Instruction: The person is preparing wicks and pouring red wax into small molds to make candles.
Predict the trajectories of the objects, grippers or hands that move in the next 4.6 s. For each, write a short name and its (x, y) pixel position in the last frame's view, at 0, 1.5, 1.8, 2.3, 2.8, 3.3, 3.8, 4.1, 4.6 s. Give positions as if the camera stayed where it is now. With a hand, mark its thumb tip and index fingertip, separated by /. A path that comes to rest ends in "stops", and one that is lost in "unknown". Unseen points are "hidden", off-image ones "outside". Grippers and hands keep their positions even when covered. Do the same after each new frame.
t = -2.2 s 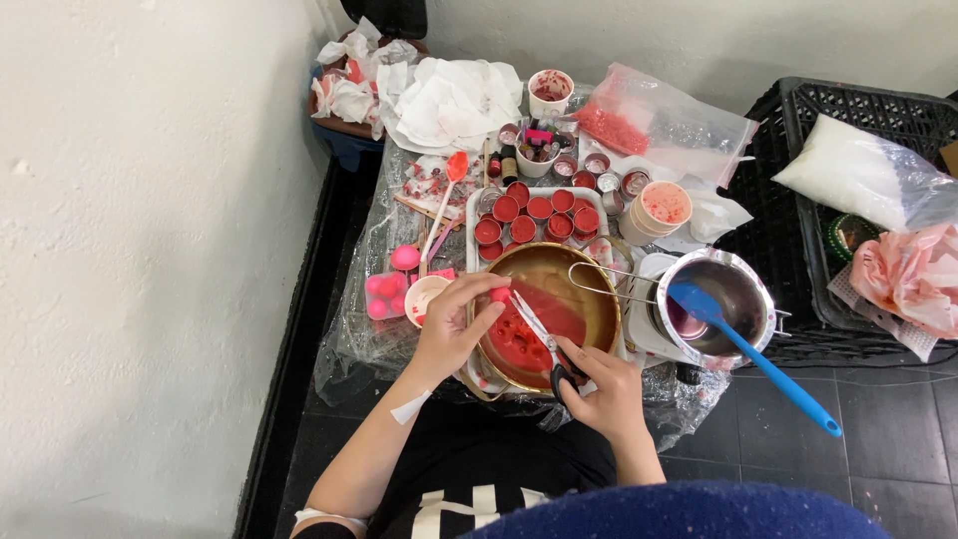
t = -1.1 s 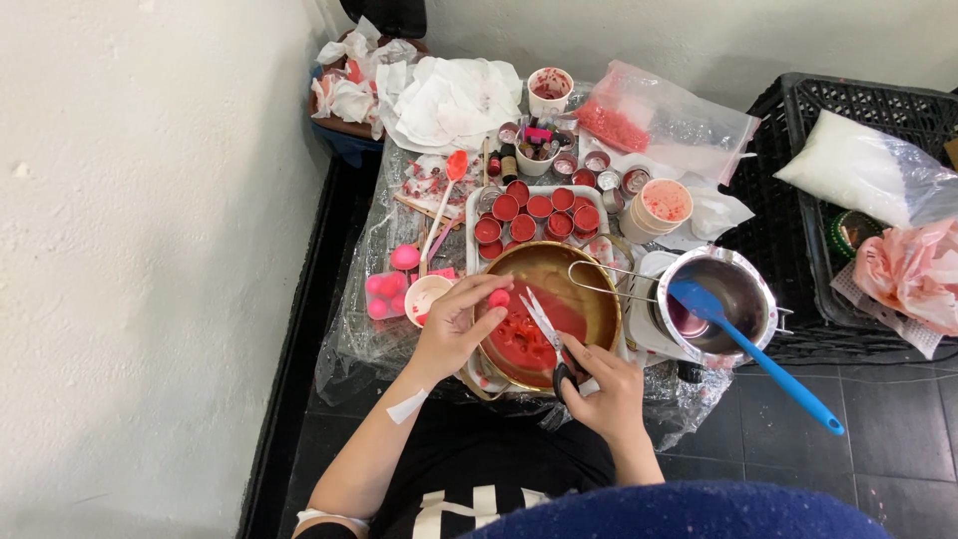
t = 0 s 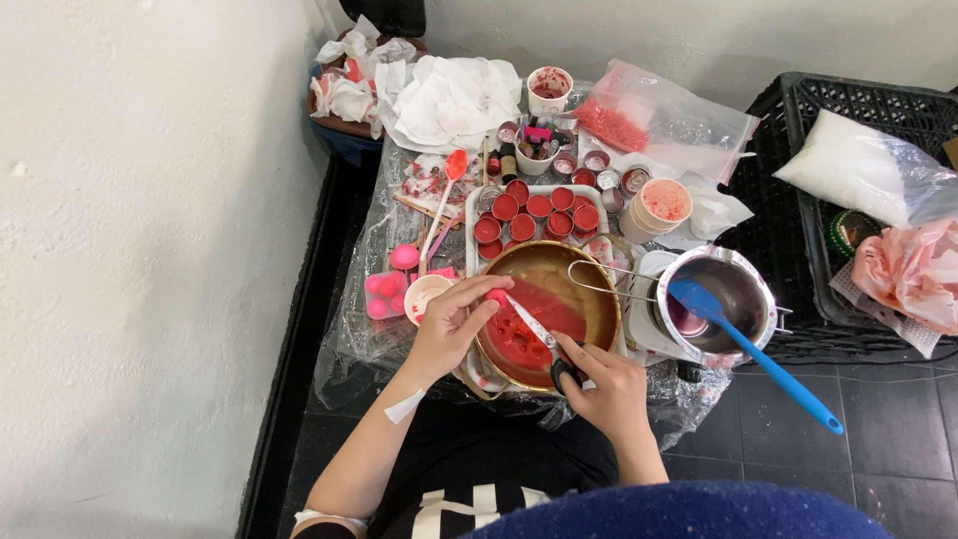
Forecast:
small red wax piece: (495, 298) (452, 280) (417, 283) (408, 286) (414, 293) (432, 300) stops
left hand: (496, 306)/(506, 279) (456, 300)/(459, 265) (424, 300)/(421, 265) (411, 299)/(403, 280) (415, 305)/(406, 284) (425, 301)/(431, 292) (403, 302)/(401, 297) (394, 303)/(399, 293) (439, 302)/(436, 292)

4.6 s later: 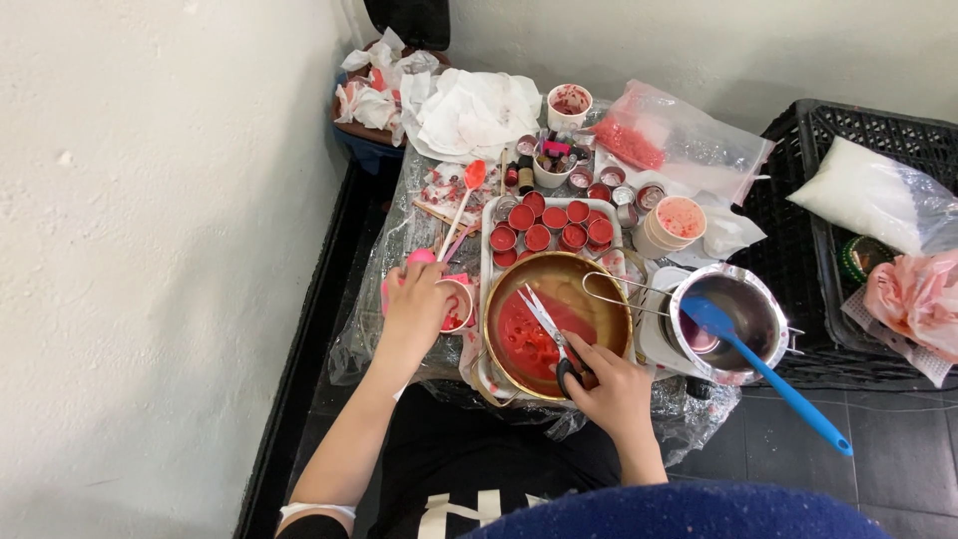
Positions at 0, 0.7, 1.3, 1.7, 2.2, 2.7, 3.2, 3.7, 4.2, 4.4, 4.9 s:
black-handled scissors: (558, 340) (558, 338) (556, 337) (555, 338) (554, 338) (554, 336) (553, 335) (553, 336) (562, 337) (563, 350) (576, 360)
small red wax piece: (443, 319) (443, 319) (443, 319) (443, 319) (445, 322) (447, 325) (449, 328) (452, 328) (454, 289) (486, 289) (538, 300)
left hand: (454, 302)/(452, 292) (388, 290)/(385, 283) (396, 302)/(390, 290) (430, 301)/(430, 293) (451, 338)/(438, 293) (451, 316)/(444, 312) (440, 335)/(449, 327) (443, 343)/(452, 328) (458, 303)/(447, 286) (493, 305)/(488, 286) (541, 312)/(544, 289)
right hand: (565, 367)/(569, 332) (560, 364)/(567, 331) (560, 364)/(566, 329) (560, 364)/(564, 330) (560, 366)/(562, 329) (562, 364)/(563, 328) (560, 363)/(563, 326) (560, 363)/(563, 328) (567, 366)/(573, 331) (563, 382)/(569, 339) (576, 387)/(584, 350)

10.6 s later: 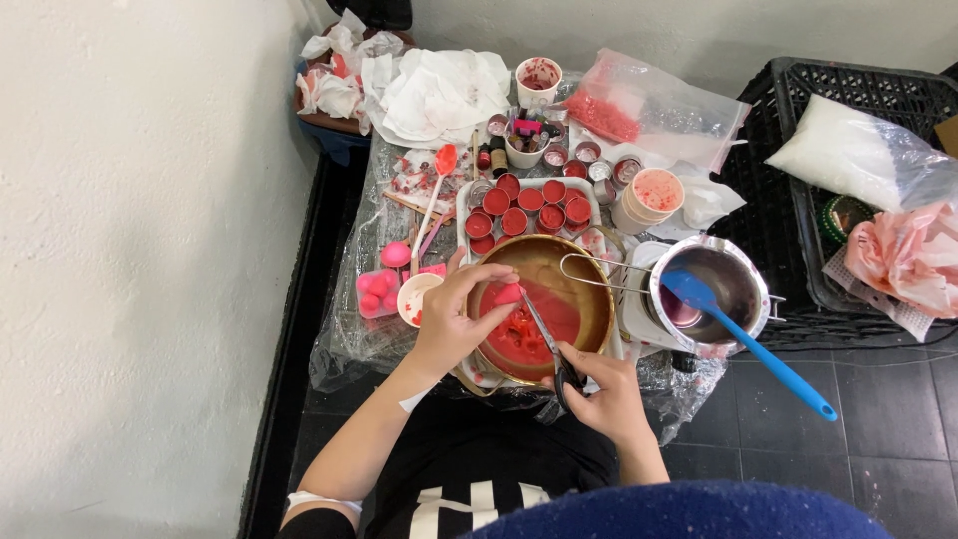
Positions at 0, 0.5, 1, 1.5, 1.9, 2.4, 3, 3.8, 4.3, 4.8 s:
black-handled scissors: (554, 349) (556, 349) (553, 351) (567, 337) (564, 328) (563, 327) (537, 325) (510, 318) stops
small red wax piece: (507, 293) (508, 290) (505, 292) (499, 282) (499, 287) (499, 298) (490, 286) (316, 296) (324, 285) (342, 299)
left hand: (511, 304)/(505, 270) (507, 303)/(501, 261) (503, 302)/(506, 265) (505, 296)/(497, 267) (502, 299)/(492, 292) (506, 302)/(509, 285) (496, 301)/(498, 260) (357, 289)/(350, 272) (353, 288)/(350, 270) (355, 295)/(357, 267)
right hand: (557, 380)/(560, 343) (549, 381)/(559, 341) (553, 382)/(558, 345) (557, 370)/(566, 329) (559, 360)/(573, 323) (568, 362)/(581, 307) (557, 350)/(550, 312) (508, 340)/(499, 310) (508, 350)/(500, 320) (510, 350)/(501, 321)

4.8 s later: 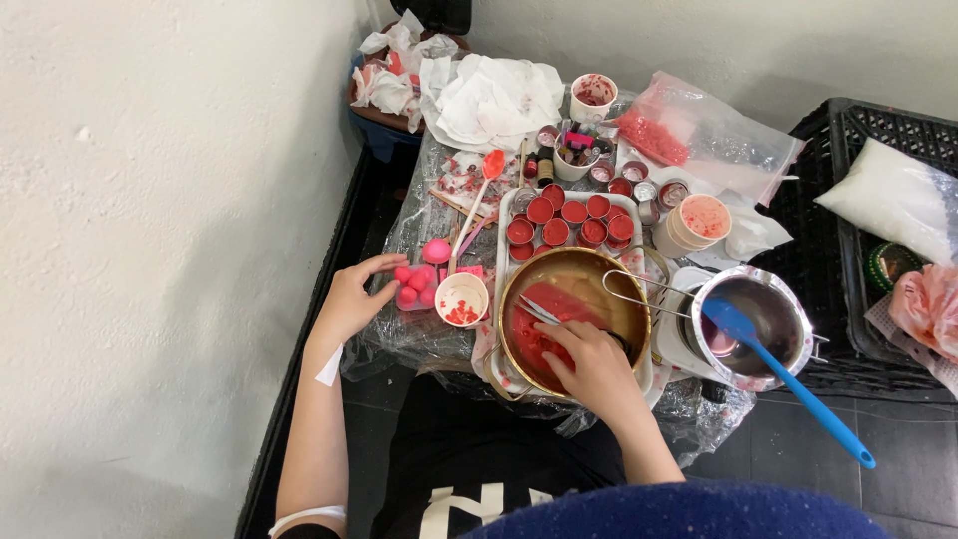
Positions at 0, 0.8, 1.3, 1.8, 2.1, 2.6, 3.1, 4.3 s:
small brown cardboard box: outside outside outside outside outside outside outside (567, 120)
left hand: (398, 284)/(403, 256) (420, 269)/(429, 273) (489, 292)/(505, 286) (532, 328)/(545, 326) (516, 293)/(527, 293) (556, 259)/(572, 223) (529, 237)/(542, 196) (525, 204)/(524, 189)
right hand: (546, 355)/(541, 325) (572, 343)/(552, 309) (547, 356)/(547, 348) (554, 355)/(560, 313) (532, 400)/(530, 341) (594, 364)/(585, 299) (597, 245)/(602, 210) (582, 146)/(589, 142)

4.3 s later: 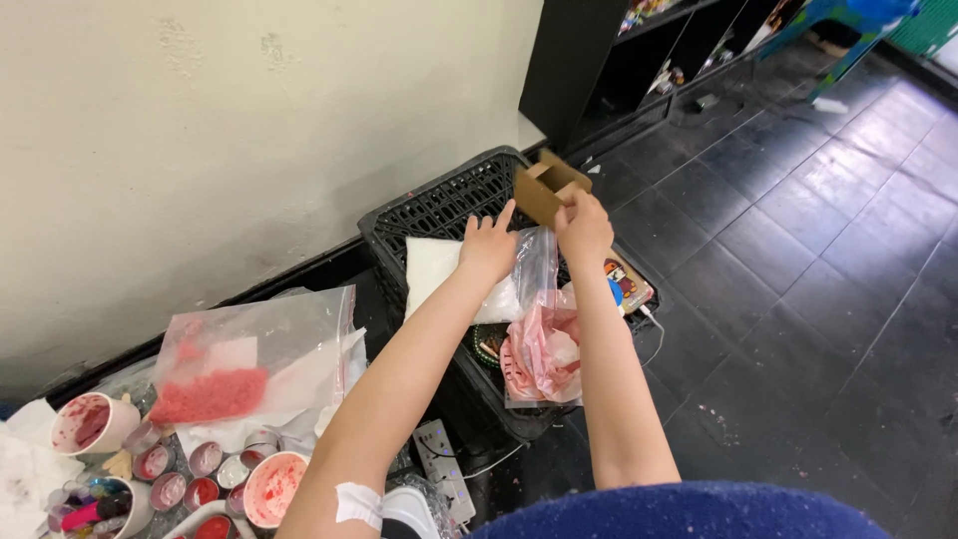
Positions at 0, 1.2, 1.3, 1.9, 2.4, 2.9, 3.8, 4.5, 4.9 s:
small red wax piece: hidden hidden hidden hidden hidden hidden (406, 330) (335, 335) (335, 335)
small red wax piece: (392, 346) (392, 346) (392, 346) (392, 346) (392, 346) (392, 346) (392, 346) (404, 333) (409, 319)
small brown cardboard box: (549, 190) (471, 321) (433, 370) (376, 418) (348, 401) (305, 403) (279, 396) (301, 381) (315, 378)
left hand: (508, 257)/(507, 243) (439, 357)/(435, 278) (410, 386)/(359, 286) (407, 429)/(370, 360) (338, 390)/(350, 341) (308, 404)/(277, 385) (334, 372)/(286, 333) (347, 368)/(299, 331) (354, 367)/(312, 328)
right hand: (562, 207)/(568, 203) (549, 324)/(548, 317) (520, 355)/(519, 343) (432, 393)/(444, 353) (444, 326)/(446, 306) (403, 305)/(418, 270) (408, 344)/(406, 326) (407, 345)/(411, 326) (407, 336)/(418, 311)

